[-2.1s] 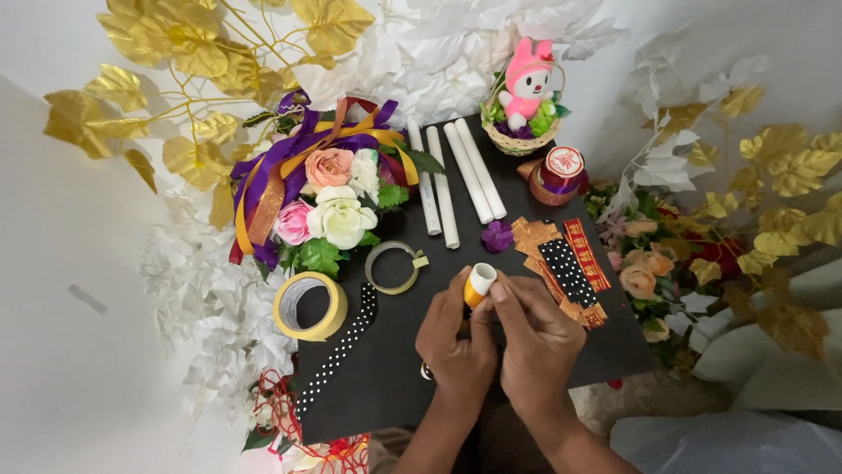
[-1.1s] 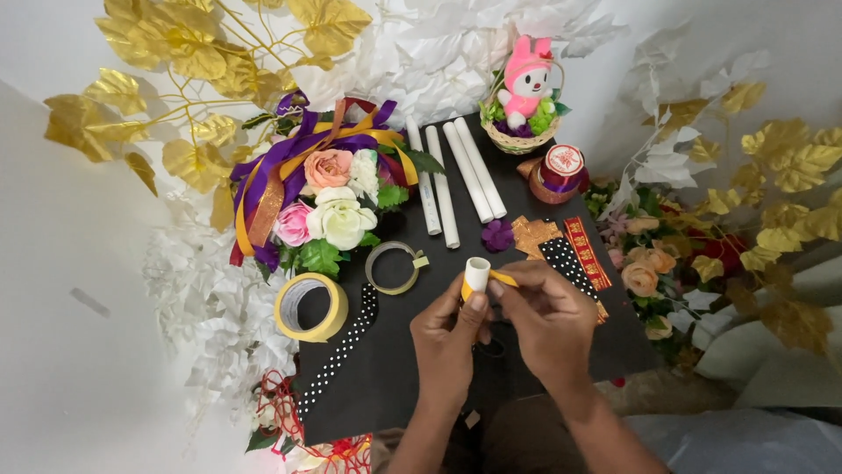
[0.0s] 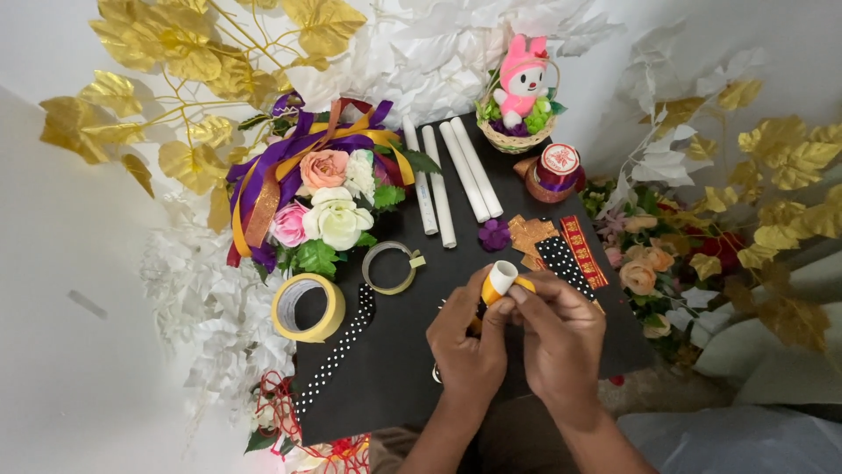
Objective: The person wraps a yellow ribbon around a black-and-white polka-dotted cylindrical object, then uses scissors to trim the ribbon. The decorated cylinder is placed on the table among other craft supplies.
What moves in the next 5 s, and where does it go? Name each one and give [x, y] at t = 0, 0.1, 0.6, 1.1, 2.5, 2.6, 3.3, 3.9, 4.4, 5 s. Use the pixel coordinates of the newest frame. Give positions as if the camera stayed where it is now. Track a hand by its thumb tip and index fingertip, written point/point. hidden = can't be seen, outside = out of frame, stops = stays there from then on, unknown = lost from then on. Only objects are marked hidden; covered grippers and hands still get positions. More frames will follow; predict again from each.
tube wrapped in yellow and polka-dot ribbon: [474, 320] [475, 320] [470, 321] [470, 326] [454, 347] [455, 347] [450, 353] [421, 357] [395, 374] [358, 371]
small black-handled scissors: hidden hidden hidden hidden [455, 312] [455, 312] [455, 312] [455, 312] [455, 312] [478, 315]
left hand: [504, 300]/[491, 269] [507, 300]/[495, 270] [504, 302]/[487, 269] [501, 304]/[487, 272] [511, 329]/[505, 298] [510, 328]/[504, 298] [487, 315]/[506, 317] [479, 329]/[486, 320] [456, 341]/[459, 337] [403, 320]/[405, 312]
right hand: [519, 292]/[515, 285] [522, 293]/[516, 288] [527, 302]/[512, 289] [510, 299]/[514, 287] [515, 309]/[518, 302] [515, 310]/[520, 303] [512, 313]/[514, 306] [487, 316]/[498, 316] [460, 330]/[472, 333] [491, 343]/[497, 316]

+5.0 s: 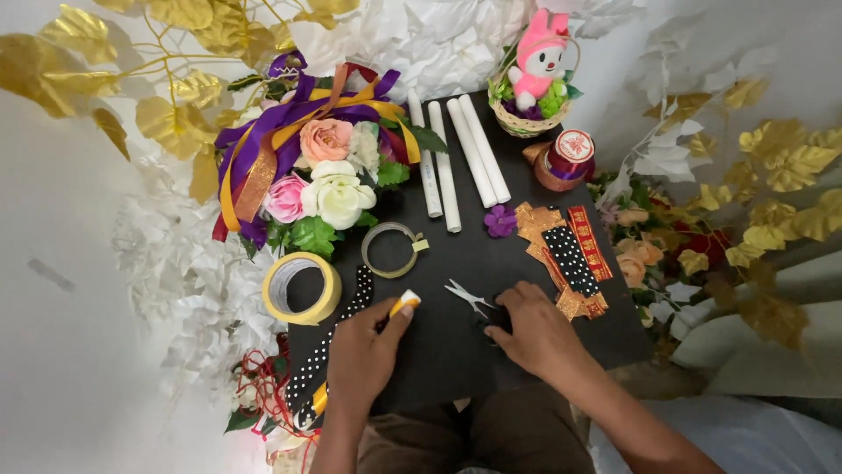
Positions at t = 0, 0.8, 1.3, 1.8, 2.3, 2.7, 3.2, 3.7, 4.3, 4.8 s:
tube wrapped in yellow and polka-dot ribbon: [358, 358] [355, 325] [357, 323] [357, 324] [359, 325] [355, 325] [356, 328] [359, 325] [357, 327] [383, 336]
small black-handled scissors: [482, 304] [442, 280] [438, 278] [439, 279] [444, 267] [441, 276] hidden hidden [436, 273] [436, 273]
small piece of clear tape: hidden hidden hidden hidden [430, 240] [412, 259] [411, 260] [410, 258] [431, 252] [459, 294]
left hand: [408, 308]/[407, 299] [402, 265]/[395, 265] [406, 265]/[400, 265] [405, 267]/[395, 265] [401, 267]/[392, 264] [390, 266]/[385, 264] [387, 271]/[384, 267] [391, 271]/[392, 267] [405, 273]/[398, 268] [454, 301]/[448, 300]
right hand: [491, 332]/[498, 304] [437, 278]/[442, 306] [428, 269]/[435, 293] [434, 281]/[437, 296] [450, 286]/[456, 285] [451, 294]/[458, 278] [419, 258]/[424, 258] [415, 256]/[415, 256] [438, 251]/[435, 247] [459, 289]/[469, 289]

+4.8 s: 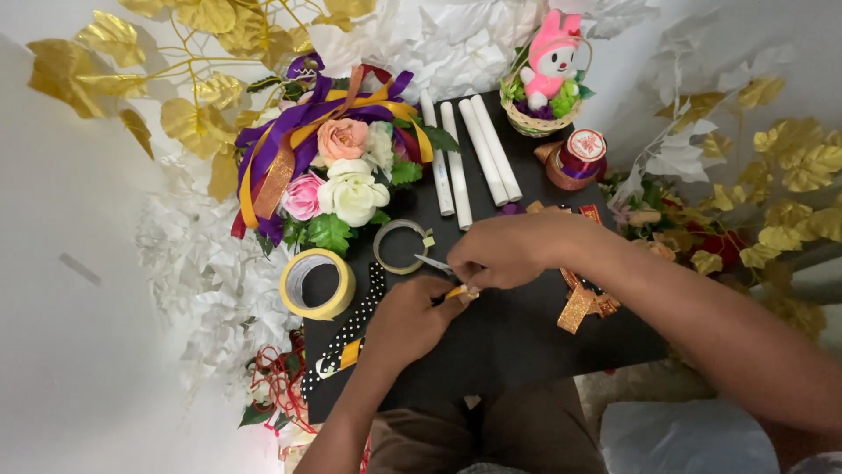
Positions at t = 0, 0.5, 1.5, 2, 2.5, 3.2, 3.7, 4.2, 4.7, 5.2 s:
tube wrapped in yellow and polka-dot ribbon: [397, 329] [403, 331] [408, 335] [419, 343] [413, 335] [422, 339] [426, 330] [459, 309] [459, 305] [475, 274]
small piece of clear tape: [471, 290] [475, 294] [479, 298] [501, 312] hidden hidden hidden hidden hidden hidden
left hand: [467, 296]/[460, 295] [471, 302]/[465, 302] [475, 301]/[471, 309] [494, 321]/[486, 313] [485, 301]/[477, 299] [478, 294]/[478, 294] [471, 289]/[474, 279] [461, 313]/[461, 333] [458, 311]/[459, 326] [376, 292]/[395, 283]
right hand: [472, 284]/[481, 285] [472, 289]/[480, 287] [478, 297]/[475, 285] [501, 310]/[483, 303] [490, 308]/[473, 290] [476, 269]/[475, 284] [475, 276]/[474, 277] [516, 263]/[510, 262] [527, 264]/[509, 254] [556, 245]/[549, 238]

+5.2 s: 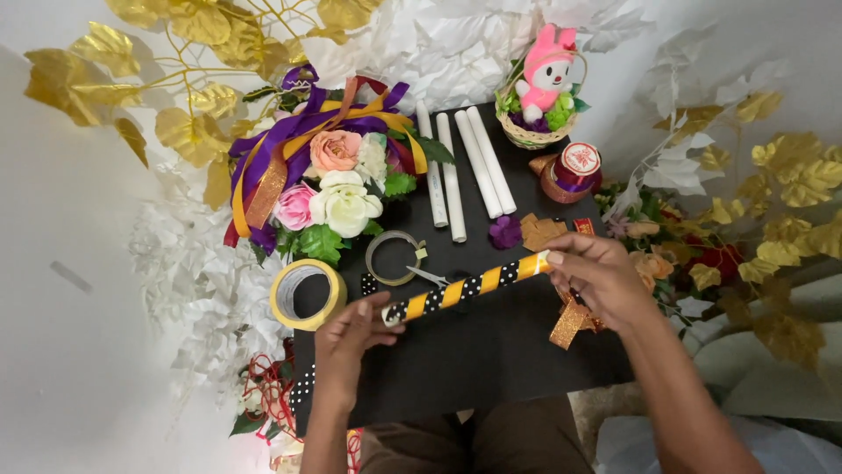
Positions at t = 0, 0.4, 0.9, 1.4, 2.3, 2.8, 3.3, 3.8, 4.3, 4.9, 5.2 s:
tube wrapped in yellow and polka-dot ribbon: [467, 288] [451, 287] [453, 296] [451, 301] [435, 303] [409, 335] [415, 348] [419, 357] stops
copper glitter ribbon strip: hidden hidden hidden hidden [582, 252] [582, 252] [582, 252] [548, 238] [533, 235] [549, 210] [566, 208]
left hand: [367, 305]/[387, 296] [369, 306]/[365, 285] [368, 306]/[371, 287] [367, 304]/[360, 274] [404, 281]/[404, 259] [406, 292]/[414, 270] [417, 309]/[428, 291] [426, 310]/[435, 293] [424, 311]/[435, 293] [430, 316]/[431, 292] [433, 317]/[434, 293]
right hand: [549, 261]/[543, 253] [538, 276]/[528, 264] [542, 284]/[540, 284] [535, 296]/[538, 297] [512, 346]/[504, 348] [481, 368]/[479, 365] [561, 263]/[571, 254] [539, 248]/[542, 251] [532, 244]/[534, 241] [555, 199]/[555, 197] [584, 189]/[588, 183]

